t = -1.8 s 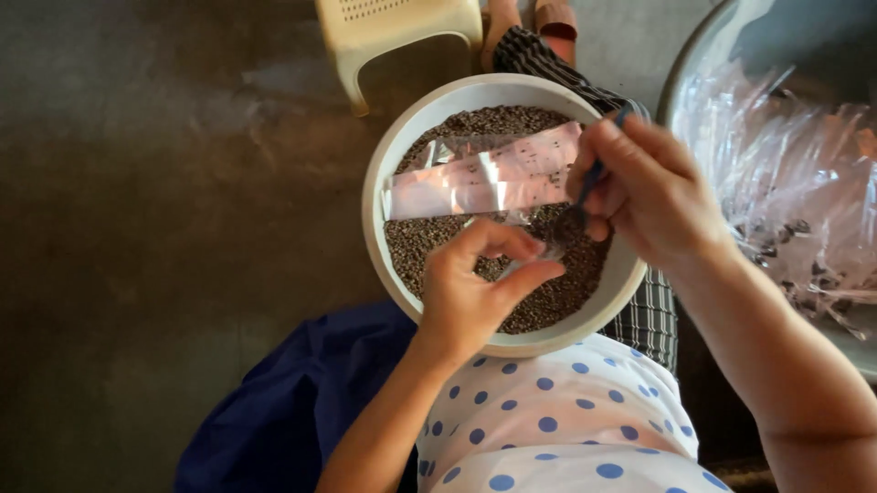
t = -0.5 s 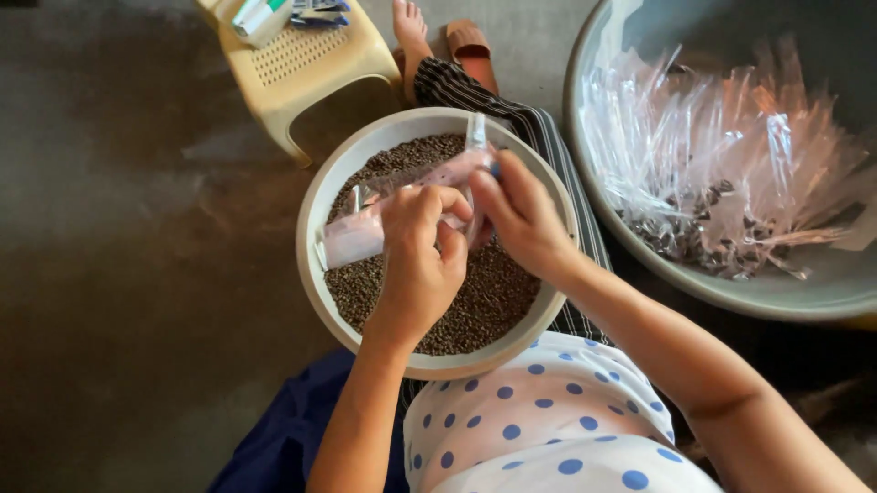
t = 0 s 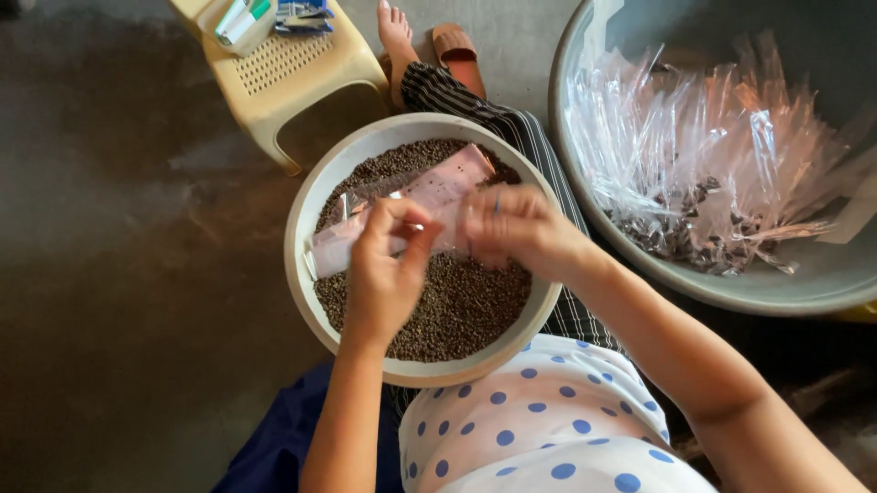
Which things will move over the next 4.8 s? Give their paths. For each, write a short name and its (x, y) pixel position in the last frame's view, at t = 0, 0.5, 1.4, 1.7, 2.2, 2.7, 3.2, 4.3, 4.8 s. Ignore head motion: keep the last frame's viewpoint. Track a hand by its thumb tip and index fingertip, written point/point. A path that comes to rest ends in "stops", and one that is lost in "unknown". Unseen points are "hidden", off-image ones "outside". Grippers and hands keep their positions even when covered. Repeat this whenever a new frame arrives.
small blue measuring spoon: (496, 210) (587, 191) (706, 167) (500, 223) (463, 273) (533, 155) hidden hidden hidden
narrow clear plastic bag: (449, 230) (449, 216) (668, 160) hidden hidden hidden hidden hidden hidden
narrow clear plastic bag: hidden hidden hidden (470, 201) (368, 320) (460, 218) (443, 237) (440, 235) (442, 261)
left hand: (441, 227)/(434, 223) (467, 220)/(438, 208) (501, 189)/(504, 203) (476, 199)/(478, 176) (400, 285)/(345, 282) (476, 236)/(458, 220) (426, 266)/(378, 248) (464, 239)/(429, 211) (415, 205)/(422, 205)
right hand: (466, 219)/(467, 222) (485, 197)/(475, 196) (686, 159)/(677, 166) (501, 208)/(484, 178) (450, 257)/(452, 267) (551, 128)/(524, 143) (456, 245)/(452, 248) (461, 266)/(451, 241) (466, 285)/(447, 298)

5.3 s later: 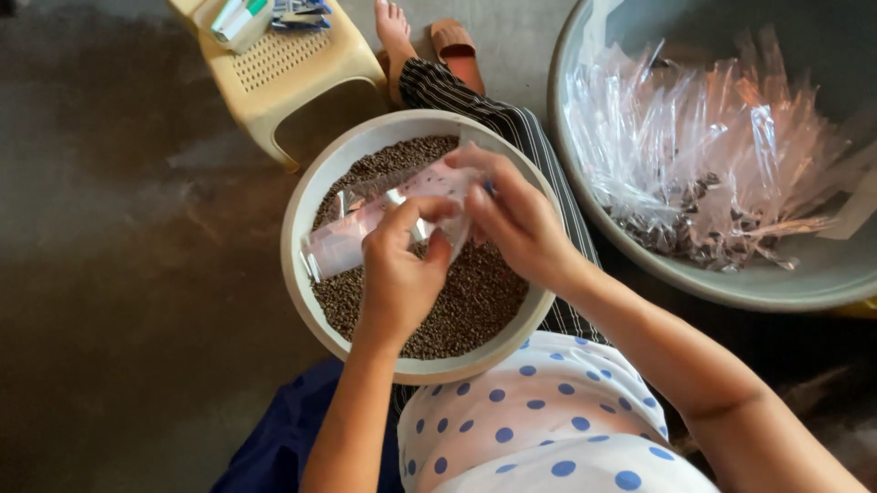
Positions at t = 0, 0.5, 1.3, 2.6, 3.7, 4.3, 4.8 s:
small blue measuring spoon: hidden (511, 188) hidden (617, 142) (446, 266) (498, 174) (425, 257)
narrow clear plastic bag: (459, 219) (475, 214) (636, 195) hidden hidden hidden hidden
narrow clear plastic bag: hidden hidden hidden hidden (301, 314) (398, 291) (390, 251)
left hand: (444, 234)/(459, 210) (473, 244)/(468, 224) (328, 160)/(309, 141) (492, 211)/(496, 193) (345, 287)/(249, 276) (423, 265)/(392, 245) (352, 245)/(289, 222)
right hand: (479, 196)/(462, 183) (479, 203)/(476, 197) (643, 213)/(649, 191) (587, 146)/(587, 125) (443, 277)/(458, 290) (498, 155)/(480, 173) (408, 277)/(396, 260)

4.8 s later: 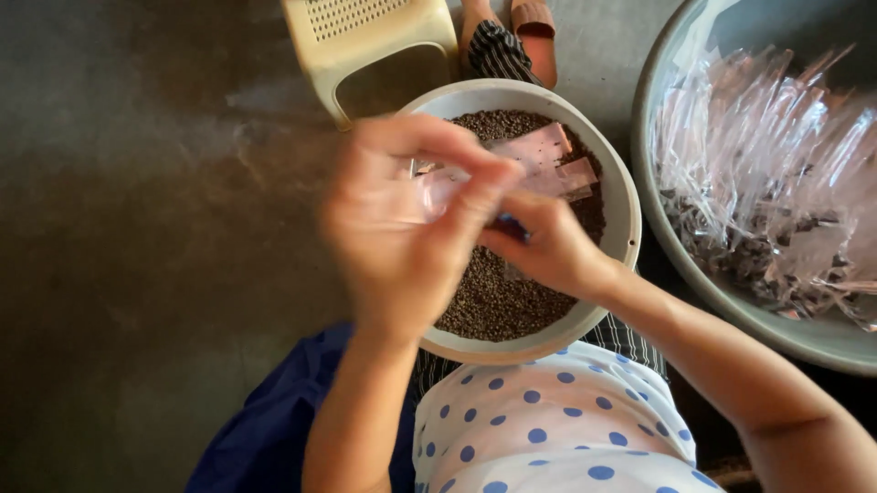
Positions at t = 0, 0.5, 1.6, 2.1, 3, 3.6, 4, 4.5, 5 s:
small blue measuring spoon: (510, 226) (674, 128) (574, 198) (610, 232) (531, 230) (542, 230) (536, 241) (643, 182) (621, 196)
narrow clear plastic bag: (500, 205) (508, 214) (519, 233) (494, 173) hidden hidden hidden hidden hidden
narrow clear plastic bag: hidden hidden hidden hidden (513, 196) (524, 196) (524, 198) (518, 182) (465, 188)
left hand: (510, 177)/(460, 139) (486, 195)/(501, 188) (516, 217)/(520, 208) (400, 121)/(409, 123) (522, 180)/(514, 160) (532, 170)/(530, 151) (558, 220)/(562, 144) (438, 193)/(435, 180) (463, 139)/(447, 108)
right hand: (487, 243)/(480, 223) (639, 107)/(634, 129) (526, 206)/(535, 220) (578, 225)/(576, 220) (524, 218)/(521, 223) (533, 221)/(534, 232) (539, 240)/(538, 245) (669, 159)/(647, 172) (641, 177)/(642, 136)

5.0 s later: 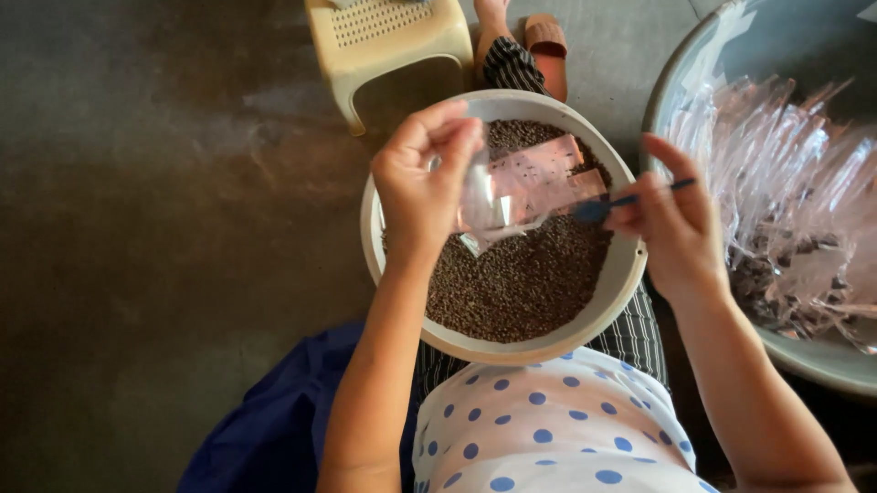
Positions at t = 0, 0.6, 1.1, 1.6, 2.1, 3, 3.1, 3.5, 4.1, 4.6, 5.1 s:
small blue measuring spoon: (630, 200) (610, 191) (590, 183) (534, 230) (572, 279) (604, 176) (593, 197) (750, 191) (574, 190) (535, 203) (620, 152)
narrow clear plastic bag: (480, 185) (530, 199) (546, 281) (529, 206) (515, 222) (549, 188) (538, 185) (709, 145) hidden hidden hidden
narrow clear plastic bag: hidden hidden hidden hidden hidden hidden hidden hidden (548, 176) (494, 236) (528, 237)
left hand: (480, 136)/(465, 106) (550, 224)/(504, 196) (559, 285)/(536, 258) (561, 185)/(513, 158) (482, 165)/(497, 163) (561, 216)/(550, 190) (527, 139)/(530, 155) (587, 134)/(589, 141) (562, 182)/(568, 158) (522, 248)/(485, 230) (560, 200)/(532, 171)
right hand: (651, 181)/(653, 142) (540, 227)/(525, 220) (593, 153)/(578, 183) (514, 250)/(509, 209) (529, 274)/(541, 275) (556, 184)/(571, 135) (550, 193)/(545, 192) (729, 181)/(734, 188) (549, 200)/(535, 187) (520, 212)/(517, 239) (611, 162)/(588, 163)

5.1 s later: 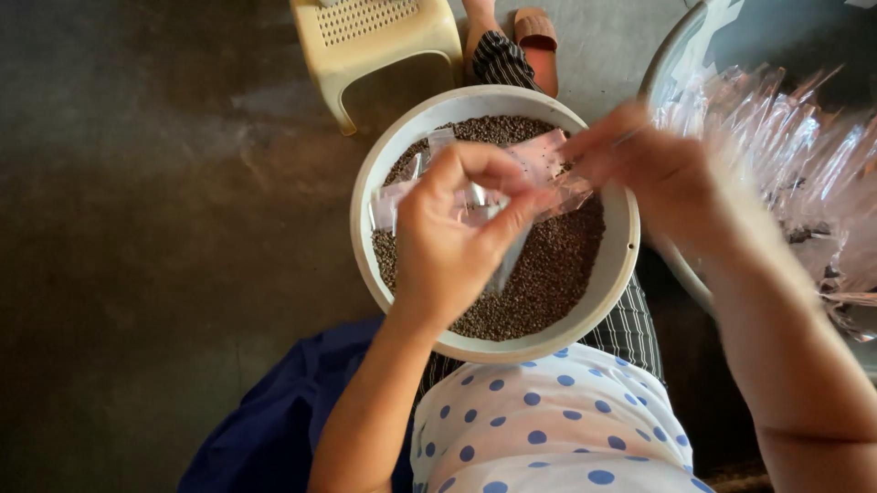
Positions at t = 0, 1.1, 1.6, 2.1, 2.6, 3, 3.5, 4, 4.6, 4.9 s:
small blue measuring spoon: (610, 151) (568, 200) (602, 223) (746, 206) (633, 209) (526, 212) (548, 238) (578, 275) (566, 186) (612, 206)
narrow clear plastic bag: (518, 240) (527, 206) (511, 153) (715, 170) hidden hidden hidden hidden hidden hidden
narrow clear plastic bag: hidden hidden hidden hidden (535, 186) (483, 257) (537, 220) (516, 207) (528, 199) (555, 228)
left hand: (549, 202)/(520, 174) (532, 206)/(532, 181) (432, 76)/(432, 76) (572, 194)/(577, 193) (555, 190)/(545, 174) (508, 250)/(472, 237) (570, 192)/(545, 170) (474, 158)/(491, 147) (521, 176)/(533, 177) (556, 199)/(549, 191)
right hand: (601, 160)/(578, 162) (535, 214)/(539, 200) (569, 221)/(566, 216) (730, 197)/(743, 183) (510, 220)/(503, 211) (521, 201)/(518, 225) (574, 189)/(561, 163) (574, 253)/(541, 254) (535, 178)/(537, 190) (573, 215)/(580, 240)

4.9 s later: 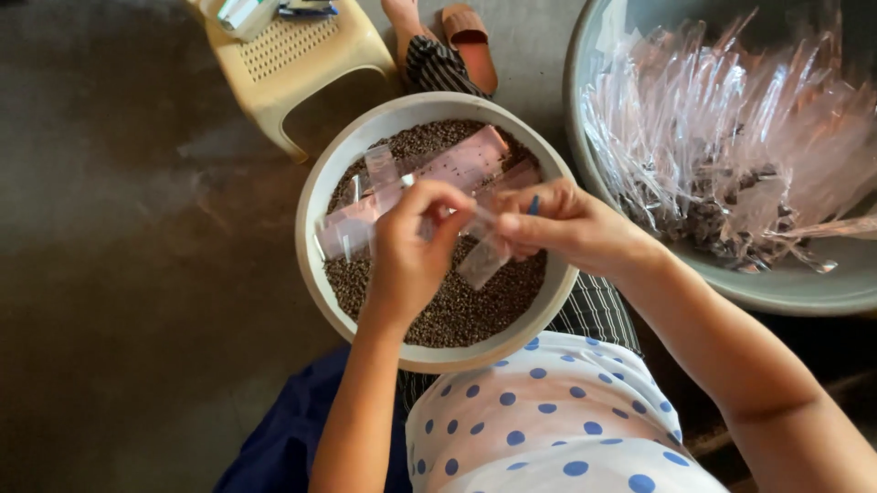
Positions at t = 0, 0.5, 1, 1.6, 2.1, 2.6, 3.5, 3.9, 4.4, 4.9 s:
small blue measuring spoon: (533, 208) (584, 202) (704, 168) (452, 211) (504, 188) (501, 196) (496, 210) (545, 176) (673, 166) (517, 219)
narrow clear plastic bag: (484, 240) (465, 139) (668, 146) hidden hidden hidden hidden hidden hidden hidden
narrow clear plastic bag: hidden hidden hidden (419, 232) (465, 273) (491, 213) (456, 216) (496, 192) (607, 115) hidden
left hand: (479, 211)/(469, 206) (382, 85)/(382, 92) (528, 194)/(529, 200) (410, 279)/(366, 259) (482, 293)/(460, 286) (525, 261)/(516, 186) (441, 192)/(448, 183) (523, 212)/(504, 201) (515, 132)/(519, 125) (493, 178)/(495, 165)
right hand: (498, 223)/(511, 247) (545, 202)/(542, 196) (687, 167)/(698, 151) (452, 237)/(433, 231) (504, 149)/(494, 178) (500, 224)/(496, 211) (461, 223)/(465, 222) (508, 186)/(514, 153) (650, 158)/(658, 163) (529, 201)/(514, 170)

